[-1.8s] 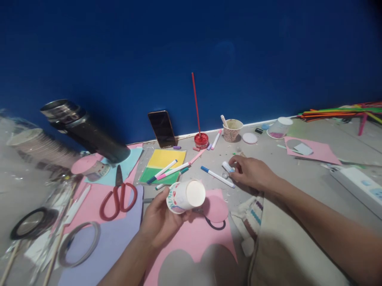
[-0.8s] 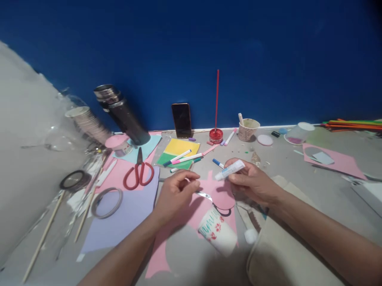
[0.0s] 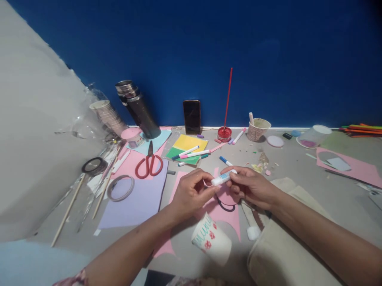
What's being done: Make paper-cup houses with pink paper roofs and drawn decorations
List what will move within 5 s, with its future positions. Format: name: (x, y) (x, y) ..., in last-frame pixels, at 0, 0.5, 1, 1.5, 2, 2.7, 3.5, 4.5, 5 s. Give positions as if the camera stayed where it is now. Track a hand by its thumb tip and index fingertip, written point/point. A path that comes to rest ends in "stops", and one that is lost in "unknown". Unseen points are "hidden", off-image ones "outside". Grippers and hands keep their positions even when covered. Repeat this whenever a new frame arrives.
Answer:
white paper cup with drawn flowers: (211, 240) (211, 240) (211, 254) (215, 251) (198, 191) (203, 149) (220, 165) (222, 176) (220, 178)
white and blue glue tube: (224, 178) (231, 174) (231, 177) (232, 177) (240, 164) (259, 161) (256, 165) (259, 168) (257, 170)
left hand: (219, 187)/(214, 185) (204, 226)/(210, 210) (195, 243)/(192, 257) (199, 232)/(193, 252) (188, 186)/(189, 188) (191, 155)/(192, 151) (211, 167)/(209, 172) (211, 176)/(210, 175) (209, 170)/(212, 161)
right hand: (228, 174)/(223, 175) (236, 174)/(229, 172) (235, 178)/(231, 174) (235, 179)/(232, 173) (247, 163)/(244, 163) (265, 155)/(256, 154) (258, 165)/(254, 159) (262, 169)/(256, 164) (260, 172)/(254, 166)

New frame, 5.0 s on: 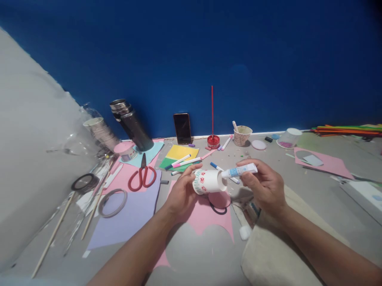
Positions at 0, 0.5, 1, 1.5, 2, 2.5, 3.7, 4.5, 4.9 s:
white paper cup with drawn flowers: (209, 182) (205, 188) (202, 184) (205, 190) (206, 191) (201, 185) (205, 189) (208, 191) (208, 194)
white and blue glue tube: (239, 171) (235, 178) (229, 190) (232, 186) (230, 194) (231, 192) (234, 179) (230, 183) (229, 194)
left hand: (199, 175)/(201, 167) (195, 168)/(203, 176) (192, 165)/(199, 174) (195, 168)/(203, 179) (198, 171)/(204, 182) (192, 167)/(199, 173) (195, 168)/(201, 178) (201, 174)/(203, 182) (201, 172)/(207, 185)
right hand: (241, 171)/(237, 167) (235, 178)/(232, 176) (231, 193)/(225, 187) (234, 188)/(228, 184) (232, 198)/(225, 192) (232, 197)/(225, 191) (235, 179)/(232, 178) (233, 185)/(229, 181) (232, 198)/(226, 191)

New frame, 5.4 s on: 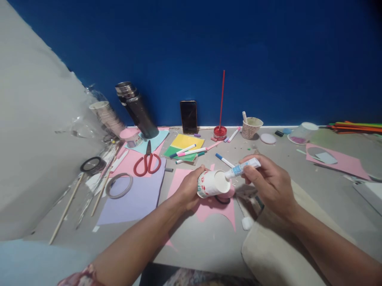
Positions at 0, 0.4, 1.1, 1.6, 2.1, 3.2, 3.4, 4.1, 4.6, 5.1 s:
white and blue glue tube: (242, 168) (236, 182) (237, 191) (243, 180) (238, 185) (243, 175) (242, 182) (241, 193) (245, 173) (242, 171)
left hand: (204, 166)/(212, 173) (199, 159)/(206, 170) (205, 161)/(209, 174) (202, 160)/(208, 170) (207, 162)/(211, 176) (202, 159)/(209, 173) (200, 157)/(208, 172) (208, 162)/(210, 178) (207, 162)/(212, 177) (201, 164)/(211, 172)
right hand: (243, 167)/(240, 169) (237, 180)/(233, 179) (237, 192)/(231, 190) (244, 180)/(240, 179) (240, 187)/(232, 182) (244, 174)/(241, 170) (238, 182)/(235, 183) (240, 194)/(233, 193) (242, 170)/(241, 177) (245, 168)/(242, 166)

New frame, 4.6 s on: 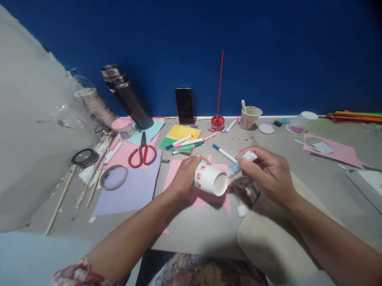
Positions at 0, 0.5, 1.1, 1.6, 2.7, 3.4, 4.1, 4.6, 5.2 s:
white paper cup with drawn flowers: (211, 180) (205, 172) (206, 168) (193, 157) (207, 149) (240, 131) (234, 132) (232, 131) (209, 142)
white and blue glue tube: (242, 163) (235, 158) (221, 182) (244, 142) (218, 163) (222, 167) stops
left hand: (203, 153)/(208, 168) (197, 155)/(207, 163) (193, 148)/(200, 162) (183, 142)/(196, 148) (184, 145)/(197, 147) (170, 135)/(199, 136) (186, 138)/(205, 144) (205, 148)/(210, 150) (196, 149)/(196, 151)
right hand: (239, 160)/(238, 167) (242, 158)/(239, 156) (228, 190)/(221, 182) (242, 144)/(243, 141) (228, 158)/(226, 158) (258, 138)/(256, 133) (227, 128)/(238, 123) (227, 125)/(238, 122) (207, 137)/(215, 132)

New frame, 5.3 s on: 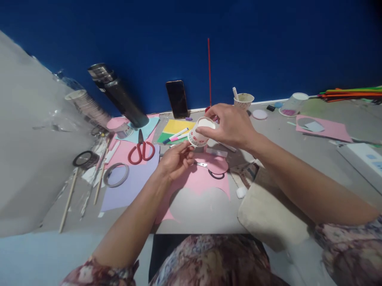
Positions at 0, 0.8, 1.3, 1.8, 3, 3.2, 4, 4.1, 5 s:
white paper cup with drawn flowers: (202, 132) (186, 171) (191, 176) (186, 178) stops
white and blue glue tube: (217, 153) (217, 153) (217, 153) (217, 153) (217, 153) (217, 153) (217, 153) (217, 153) (216, 138)
pink paper circle: (218, 165) (218, 165) (208, 162) (203, 163) (208, 159) (217, 164) (221, 196) (220, 203) (172, 177)
left hand: (190, 141)/(190, 142) (180, 173)/(179, 180) (182, 174)/(181, 181) (173, 185)/(169, 167) (190, 195)/(192, 195) (214, 193)/(208, 180) (204, 187)/(207, 184) (205, 189)/(217, 186) (172, 158)/(182, 153)
right hand: (198, 128)/(206, 122) (227, 164)/(223, 164) (218, 160)/(216, 159) (205, 171)/(202, 156) (207, 161)/(204, 155) (213, 159)/(206, 161) (217, 184)/(220, 184) (214, 188)/(218, 192) (217, 143)/(222, 144)

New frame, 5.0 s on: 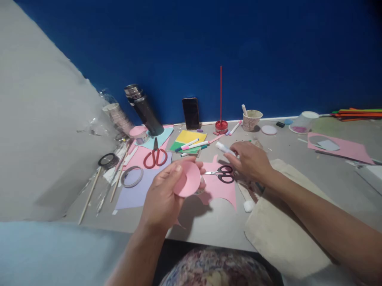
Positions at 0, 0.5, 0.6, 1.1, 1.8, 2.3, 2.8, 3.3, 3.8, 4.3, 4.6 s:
white and blue glue tube: (226, 149) (206, 163) (205, 162) (204, 160) (207, 163) (200, 170) (208, 165) (209, 169) (201, 171) (207, 168) (200, 174)
pink paper circle: (187, 179) (196, 159) (196, 160) (196, 166) (199, 168) (192, 175) (199, 170) (198, 168) (191, 169) (197, 168) (193, 175)
left hand: (187, 163)/(194, 160) (189, 155)/(197, 145) (188, 156)/(199, 146) (164, 155)/(190, 141) (177, 196)/(186, 148) (165, 173)/(187, 147) (183, 202)/(184, 148) (182, 212)/(184, 151) (149, 168)/(188, 147) (159, 186)/(177, 147) (152, 167)/(193, 150)
right hand: (226, 154)/(231, 156) (208, 167)/(212, 172) (208, 165)/(213, 170) (206, 165)/(208, 165) (207, 168)/(213, 171) (203, 177)/(205, 172) (208, 171)/(211, 173) (207, 172)/(212, 181) (199, 178)/(203, 174) (204, 172)/(207, 174) (199, 181)/(202, 175)

